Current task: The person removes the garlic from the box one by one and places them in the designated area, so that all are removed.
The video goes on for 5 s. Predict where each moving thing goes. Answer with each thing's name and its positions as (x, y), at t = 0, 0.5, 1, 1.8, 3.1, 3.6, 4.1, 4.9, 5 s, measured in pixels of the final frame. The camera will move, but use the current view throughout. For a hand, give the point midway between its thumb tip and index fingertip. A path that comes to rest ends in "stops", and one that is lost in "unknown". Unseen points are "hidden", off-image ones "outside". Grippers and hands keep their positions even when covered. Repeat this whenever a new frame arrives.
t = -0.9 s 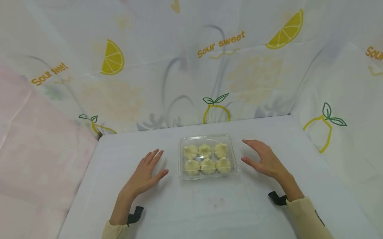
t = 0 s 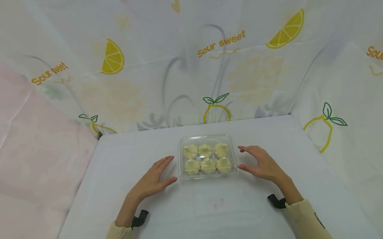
left hand: (170, 168) (173, 170) (174, 171) stops
right hand: (235, 158) (233, 163) (232, 165) stops

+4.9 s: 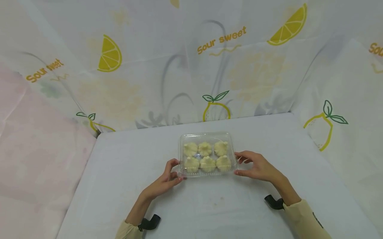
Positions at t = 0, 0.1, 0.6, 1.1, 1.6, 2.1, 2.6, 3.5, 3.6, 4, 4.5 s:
left hand: (175, 171) (175, 171) (176, 173) (176, 172) (176, 172) (176, 171) (182, 167) (177, 164) stops

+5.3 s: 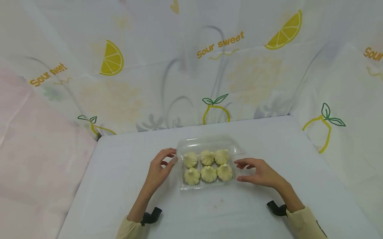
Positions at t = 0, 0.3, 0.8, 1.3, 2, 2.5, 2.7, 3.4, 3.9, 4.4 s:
left hand: (172, 156) (170, 151) (168, 146) stops

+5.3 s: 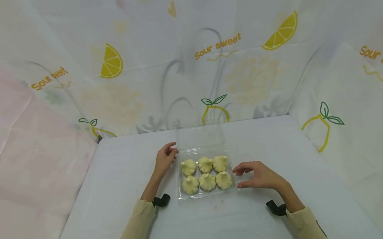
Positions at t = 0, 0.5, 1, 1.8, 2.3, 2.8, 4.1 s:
left hand: (171, 147) (171, 147) (171, 151) (170, 159) (173, 165) (178, 174) (183, 184)

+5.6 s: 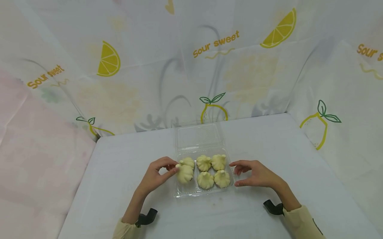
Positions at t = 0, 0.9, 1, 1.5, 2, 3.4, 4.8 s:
garlic bulb: (185, 173) (172, 164) (171, 164) (166, 162) (164, 162) (166, 165) hidden
left hand: (173, 170) (159, 160) (158, 160) (154, 159) (153, 159) (158, 161) (168, 164)

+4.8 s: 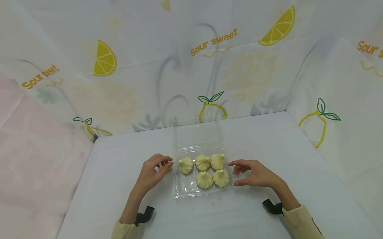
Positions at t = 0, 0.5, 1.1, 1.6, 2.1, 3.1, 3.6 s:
left hand: (166, 164) (174, 167) (180, 169) (186, 171) (191, 173) (198, 177) (200, 178)

